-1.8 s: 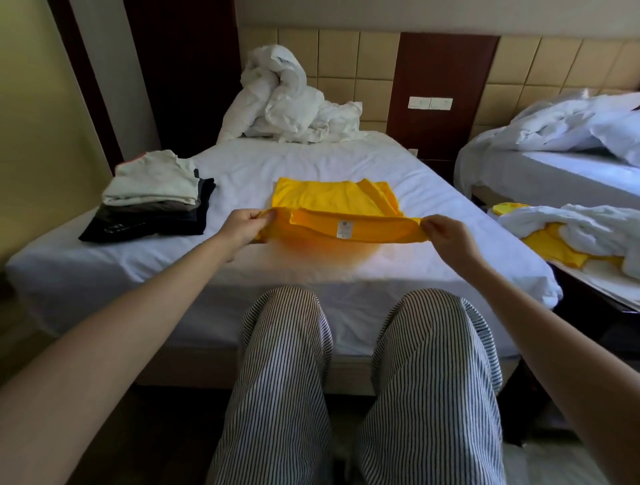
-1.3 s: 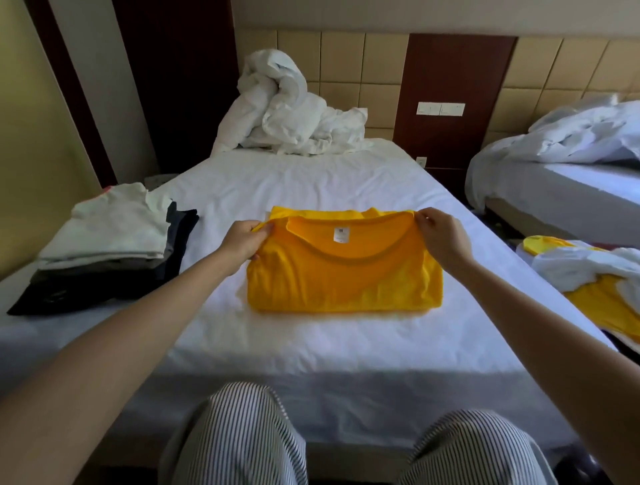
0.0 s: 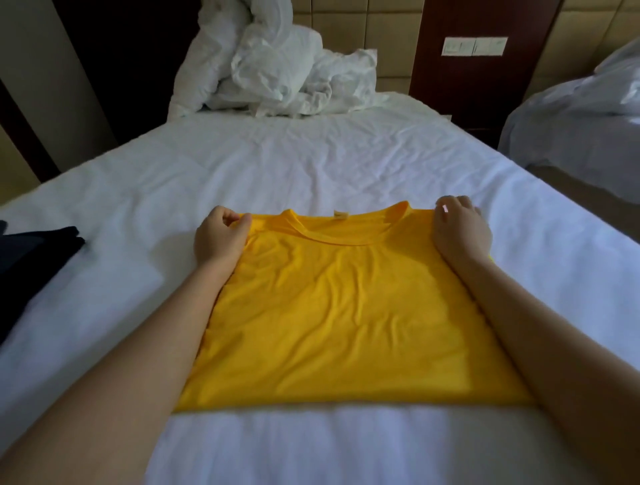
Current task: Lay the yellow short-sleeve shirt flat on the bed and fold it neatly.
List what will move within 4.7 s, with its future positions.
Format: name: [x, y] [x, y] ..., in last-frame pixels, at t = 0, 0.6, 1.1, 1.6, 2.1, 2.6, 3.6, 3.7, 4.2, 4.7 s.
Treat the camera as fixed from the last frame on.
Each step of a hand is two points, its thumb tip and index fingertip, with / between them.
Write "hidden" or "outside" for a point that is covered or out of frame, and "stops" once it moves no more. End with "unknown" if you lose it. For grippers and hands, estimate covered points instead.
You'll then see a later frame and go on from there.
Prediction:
yellow short-sleeve shirt: [348, 310] [356, 306] [368, 420] [406, 440] [507, 398] [497, 397] [492, 383] [492, 390] [519, 424] outside
left hand: [246, 213]/[239, 219] [185, 350]/[158, 352] [99, 484]/outside [140, 427]/[130, 421] outside/[637, 461] [522, 321]/[524, 312] [477, 360]/[461, 317] [471, 371]/[455, 323] [432, 459]/[370, 390] outside/[359, 455]
right hand: [443, 207]/[439, 204] [546, 357]/[566, 360] outside outside outside outside outside outside outside outside

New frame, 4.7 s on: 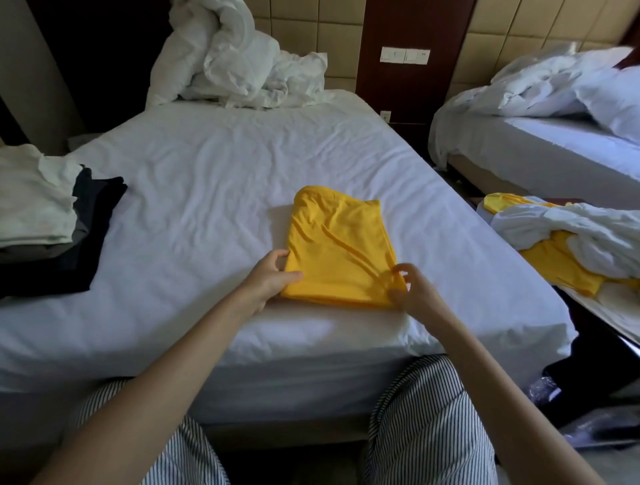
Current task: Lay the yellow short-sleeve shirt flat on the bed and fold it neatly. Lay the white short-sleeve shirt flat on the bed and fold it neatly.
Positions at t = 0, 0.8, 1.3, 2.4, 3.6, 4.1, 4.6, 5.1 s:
yellow short-sleeve shirt: [340, 250] [336, 259] [222, 219] outside [30, 227] [10, 208] stops
left hand: [303, 272]/[289, 254] [309, 228]/[304, 226] [200, 177]/[190, 155] outside [27, 173]/[22, 165] [73, 205]/[70, 207] [300, 221]/[301, 237] [506, 243]/[501, 238]
right hand: [391, 291]/[389, 267] [346, 238]/[363, 236] [238, 179]/[243, 178] [31, 220]/[45, 190] [7, 218]/[18, 196] [90, 219]/[84, 198] [313, 232]/[307, 223] [543, 267]/[535, 255]

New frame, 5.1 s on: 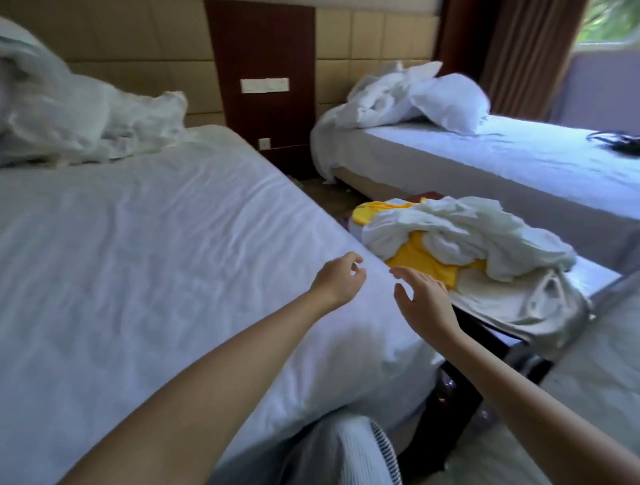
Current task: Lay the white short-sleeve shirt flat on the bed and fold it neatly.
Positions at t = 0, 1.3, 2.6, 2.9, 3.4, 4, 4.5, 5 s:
white short-sleeve shirt: [520, 305] [476, 258] [91, 346] [99, 347] [52, 344] [58, 371] outside [185, 355]
left hand: [362, 266]/[359, 259] [406, 253]/[402, 263] [44, 339]/[14, 321] [180, 370]/[187, 327] outside [17, 329]/[21, 340] outside outside/[4, 313]
right hand: [398, 283]/[390, 270] [385, 280]/[378, 288] [176, 293]/[182, 289] [227, 295]/[233, 275] [156, 356]/[176, 305] [208, 326]/[235, 334] [9, 306]/[10, 290] [231, 286]/[246, 276]

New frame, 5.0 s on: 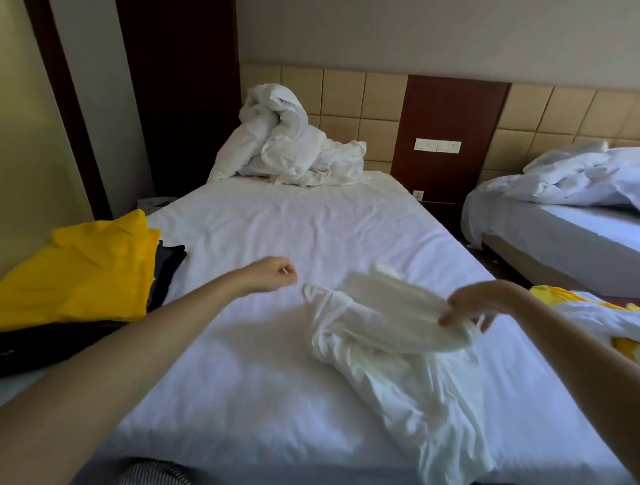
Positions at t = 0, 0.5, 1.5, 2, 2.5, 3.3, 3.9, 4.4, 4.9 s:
white short-sleeve shirt: [405, 360] [400, 352] [374, 377] [374, 368] [355, 364] [351, 353] [334, 329] [340, 309] [342, 327]
left hand: [297, 276]/[294, 281] [351, 267]/[358, 274] [307, 308]/[312, 306] [352, 266]/[359, 272] [268, 282]/[257, 297] [365, 441]/[381, 407] [352, 307]/[352, 301] [346, 308]/[354, 314] [264, 295]/[250, 287]
right hand: [438, 321]/[444, 316] [375, 281]/[382, 256] [417, 339]/[407, 346] [411, 352]/[419, 312] [400, 317]/[401, 309] [422, 350]/[418, 339] [379, 320]/[382, 303] [454, 261]/[445, 265] [467, 335]/[459, 331]

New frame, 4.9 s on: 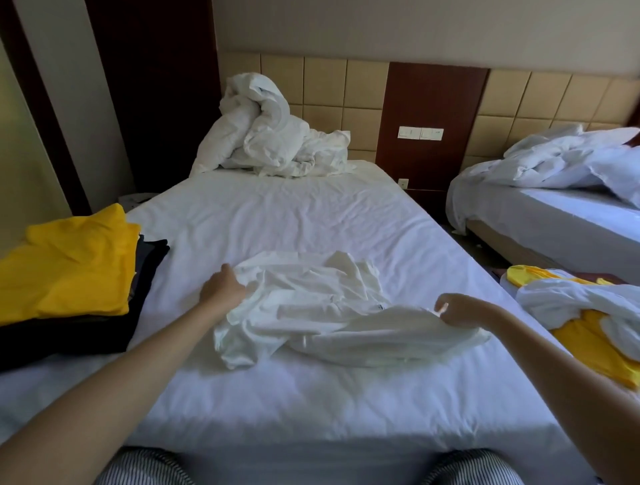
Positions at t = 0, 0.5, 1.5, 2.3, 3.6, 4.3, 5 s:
white short-sleeve shirt: [325, 312] [335, 312] [326, 297] [334, 284] [333, 310] [314, 210] [319, 252]
left hand: [247, 284]/[234, 277] [329, 326]/[321, 310] [255, 254]/[260, 257] [280, 247]/[284, 247] [266, 289]/[271, 282] [261, 145]/[260, 146] [282, 294]/[286, 277]
right hand: [445, 313]/[437, 310] [396, 340]/[413, 295] [378, 298]/[391, 272] [395, 282]/[399, 268] [378, 303]/[379, 296] [366, 160]/[364, 143] [358, 289]/[360, 270]

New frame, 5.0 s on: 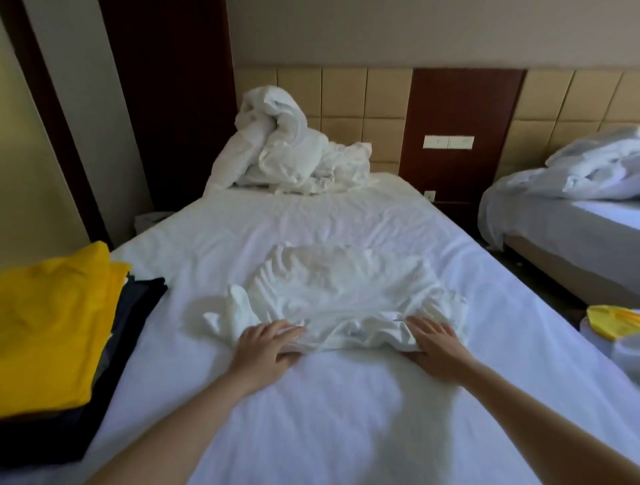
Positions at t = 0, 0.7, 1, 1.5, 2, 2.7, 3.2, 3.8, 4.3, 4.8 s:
white short-sleeve shirt: [345, 298] [346, 349] [346, 404] [347, 464] outside [339, 435] [354, 466] [343, 467] stops
left hand: [299, 358]/[304, 329] [255, 411]/[263, 395] outside/[238, 464] outside outside/[163, 482] [147, 370]/[159, 373] [261, 419]/[254, 421] [269, 408]/[271, 380] [285, 412]/[281, 360] [454, 399]/[440, 373]
right hand: [399, 351]/[398, 319] [450, 417]/[436, 399] outside/[469, 479] outside outside outside outside [297, 428]/[294, 391] [306, 427]/[292, 404] [570, 424]/[548, 385]

